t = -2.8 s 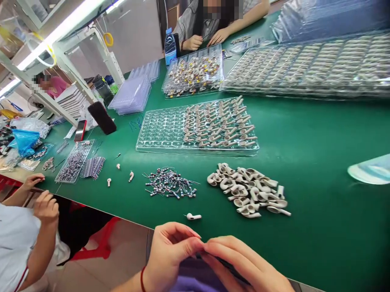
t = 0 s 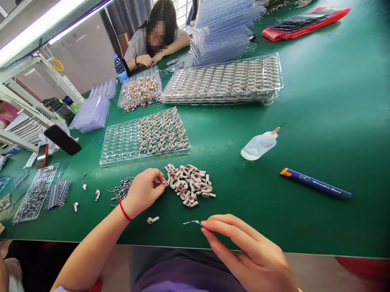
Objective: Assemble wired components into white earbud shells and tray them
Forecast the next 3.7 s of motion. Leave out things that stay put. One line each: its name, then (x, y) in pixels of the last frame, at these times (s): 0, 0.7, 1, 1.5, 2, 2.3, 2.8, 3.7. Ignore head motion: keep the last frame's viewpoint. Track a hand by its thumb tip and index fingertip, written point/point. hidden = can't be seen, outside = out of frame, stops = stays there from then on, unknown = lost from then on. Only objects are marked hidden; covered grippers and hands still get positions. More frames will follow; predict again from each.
small metallic wired component: (196, 222) (181, 235) (179, 235) (179, 236) (178, 238) (177, 240) (180, 239) (180, 235)
white earbud shell: (166, 182) (166, 242) (166, 243) (167, 242) (168, 244) (170, 242) (165, 239) (165, 233)
left hand: (162, 184)/(163, 185) (174, 249)/(171, 244) (173, 250)/(170, 245) (176, 251)/(171, 243) (176, 251)/(170, 242) (172, 247)/(171, 240) (167, 244)/(167, 236) (165, 242)/(162, 241)
right hand: (213, 228)/(205, 230) (202, 244)/(192, 248) (198, 241)/(187, 246) (198, 244)/(189, 249) (197, 245)/(185, 248) (194, 247)/(183, 249) (197, 244)/(189, 245) (197, 242)/(190, 244)

